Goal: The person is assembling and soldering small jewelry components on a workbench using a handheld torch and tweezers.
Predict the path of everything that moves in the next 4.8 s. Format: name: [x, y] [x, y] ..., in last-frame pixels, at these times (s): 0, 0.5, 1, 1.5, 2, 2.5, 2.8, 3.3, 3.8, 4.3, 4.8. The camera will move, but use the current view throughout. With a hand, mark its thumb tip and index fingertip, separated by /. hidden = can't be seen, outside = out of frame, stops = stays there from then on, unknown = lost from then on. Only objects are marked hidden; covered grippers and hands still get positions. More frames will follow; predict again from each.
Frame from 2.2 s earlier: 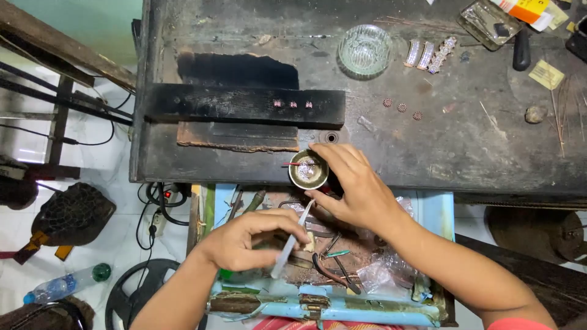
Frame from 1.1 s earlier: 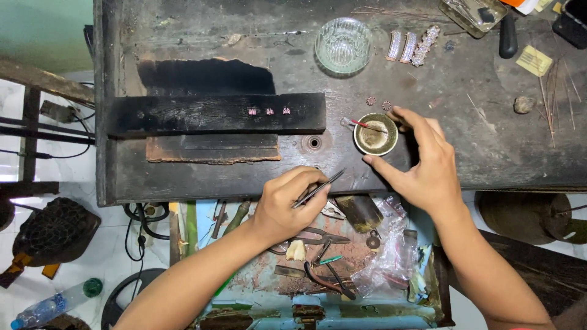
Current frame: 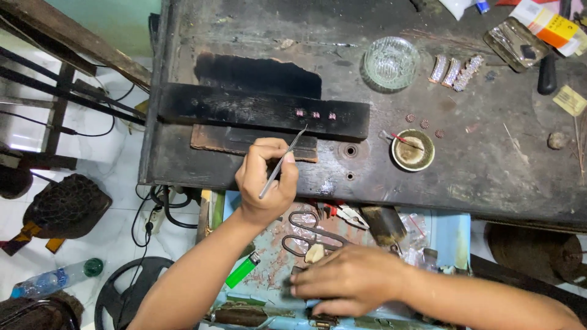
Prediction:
metal tweezers: [283, 161] [283, 149] [286, 150] [287, 150] [289, 152] [292, 153] [292, 153] [292, 155] [348, 206] [355, 203] [354, 204]
left hand: [288, 154]/[282, 155] [285, 141]/[283, 143] [289, 142]/[287, 142] [290, 142]/[288, 143] [294, 144]/[289, 146] [297, 145]/[292, 150] [296, 144]/[292, 149] [295, 146]/[291, 152] [357, 201]/[354, 198] [363, 200]/[360, 197] [363, 201]/[359, 198]
right hand: [313, 311]/[291, 293] [301, 223]/[300, 209] [302, 222]/[300, 208] [303, 222]/[300, 208] [304, 222]/[300, 208] [307, 213]/[307, 186] [307, 212]/[307, 187] [306, 221]/[306, 202] [304, 304]/[317, 288] [304, 301]/[314, 286] [304, 300]/[313, 286]

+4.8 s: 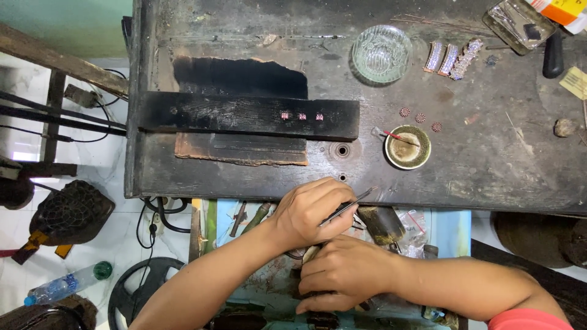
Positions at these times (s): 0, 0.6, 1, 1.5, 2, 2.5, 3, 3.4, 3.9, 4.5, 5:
metal tweezers: [346, 208] [345, 207] [306, 205] [300, 160] [301, 158] [300, 159] [300, 164] [329, 227] [350, 217] [318, 205] [307, 161]
left hand: [354, 205]/[351, 201] [354, 205]/[352, 199] [318, 193]/[312, 188] [296, 153]/[294, 157] [298, 148]/[294, 152] [298, 147]/[294, 151] [301, 153]/[297, 157] [348, 210]/[344, 208] [361, 212]/[358, 206] [329, 185]/[320, 192] [308, 148]/[307, 150]
right hand: [297, 311]/[307, 293] [296, 310]/[305, 293] [319, 230]/[327, 239] [310, 180]/[307, 147] [308, 180]/[310, 143] [309, 179]/[311, 143] [308, 185]/[311, 149] [333, 260]/[354, 209] [350, 255]/[367, 210] [324, 234]/[339, 180] [310, 203]/[322, 146]

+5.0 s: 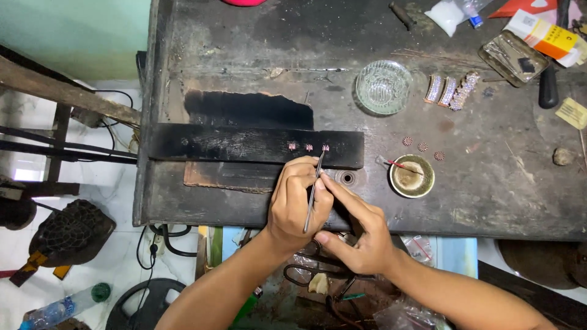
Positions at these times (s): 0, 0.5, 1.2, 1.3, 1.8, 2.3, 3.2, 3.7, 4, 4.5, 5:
small round metal cup: [412, 176] [412, 176] [412, 176] [412, 176] [412, 176] [412, 176] [412, 180] [330, 207] stops
metal tweezers: [314, 191] [315, 191] [316, 191] [316, 191] [315, 192] [315, 192] [327, 268] stops
thin red-handled applicator: [402, 167] [402, 167] [402, 167] [402, 167] [402, 167] [402, 167] [402, 167] [402, 167] [314, 196] [314, 198] [310, 201]
left hand: [316, 181]/[315, 183] [319, 180]/[315, 184] [320, 181]/[316, 185] [319, 182]/[315, 186] [319, 182]/[316, 186] [321, 186]/[317, 187] [344, 236]/[349, 227] [296, 211]/[297, 193] [295, 207]/[299, 196] [298, 204]/[305, 202] [296, 208]/[299, 207]
right hand: [317, 235]/[328, 177] [319, 231]/[330, 177] [320, 232]/[331, 178] [320, 233]/[330, 178] [320, 233]/[329, 179] [320, 234]/[331, 180] [398, 202]/[427, 154] [325, 231]/[333, 181] [322, 230]/[329, 182] [392, 245]/[397, 247] [526, 238]/[539, 219]

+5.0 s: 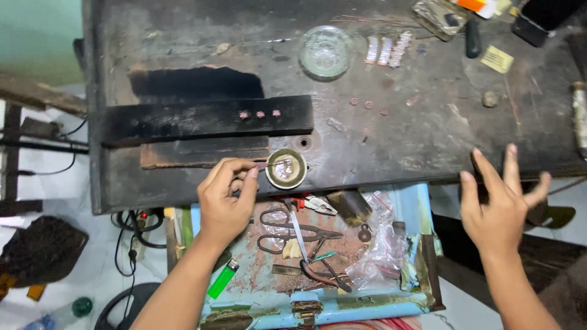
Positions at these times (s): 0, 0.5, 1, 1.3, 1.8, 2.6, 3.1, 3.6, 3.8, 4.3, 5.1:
thin red-handled applicator: [269, 166] [272, 168] [274, 167] [274, 167] [275, 170] [275, 169] [254, 131] [258, 124] stops
thin metal wire: hidden hidden [382, 117] [311, 74] [311, 96] [302, 103] [295, 101] stops
left hand: [252, 171]/[256, 169] [258, 172]/[259, 170] [261, 170]/[261, 169] [260, 169]/[261, 170] [261, 165]/[263, 169] [261, 164]/[263, 169] [230, 130]/[234, 135] [235, 121]/[239, 126] stops
right hand: [466, 175]/[474, 156] [487, 175]/[492, 165] [383, 120]/[388, 107] [312, 70]/[315, 66] [313, 93]/[322, 85] [300, 103]/[312, 93] [291, 102]/[304, 92] [287, 104]/[300, 93] [287, 103]/[298, 94] stops

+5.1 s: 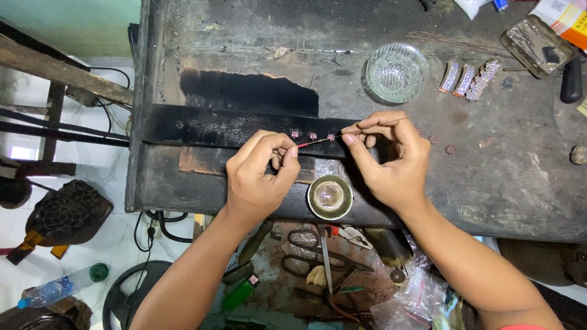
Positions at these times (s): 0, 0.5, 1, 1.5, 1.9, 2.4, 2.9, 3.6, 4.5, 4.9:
thin red-handled applicator: [308, 144] [309, 144] [307, 144] [307, 144] [307, 143] [307, 144] [307, 144] [307, 144] [316, 191] [317, 189]
left hand: [290, 144]/[294, 149] [290, 145]/[294, 150] [290, 144]/[293, 149] [290, 145]/[293, 150] [289, 144]/[294, 149] [290, 144]/[293, 149] [290, 145]/[293, 150] [289, 145]/[294, 150] [304, 185]/[304, 191] [306, 186]/[306, 189]
right hand: [347, 132]/[362, 126] [346, 131]/[363, 127] [348, 131]/[363, 127] [348, 131]/[363, 127] [347, 131]/[362, 127] [348, 132]/[363, 128] [348, 132]/[363, 128] [348, 132]/[364, 127] [358, 131]/[376, 126] [358, 132]/[375, 126]

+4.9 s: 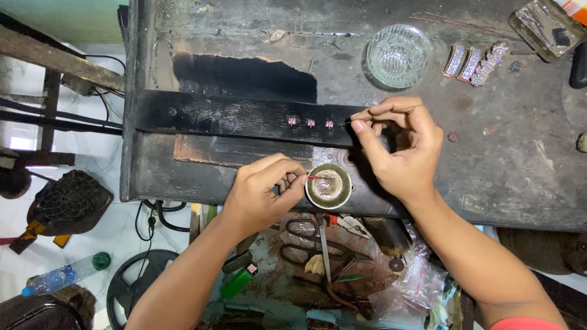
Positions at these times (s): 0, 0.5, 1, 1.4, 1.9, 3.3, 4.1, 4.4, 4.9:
thin red-handled applicator: [316, 178] [316, 178] [284, 130] stops
thin metal wire: [360, 119] [358, 120] [341, 119] [334, 119] stops
left hand: [304, 175]/[304, 178] [304, 174]/[304, 179] [267, 131]/[272, 138] stops
right hand: [358, 118]/[375, 112] [354, 119]/[372, 113] [335, 119]/[351, 113] [327, 118]/[342, 115] stops

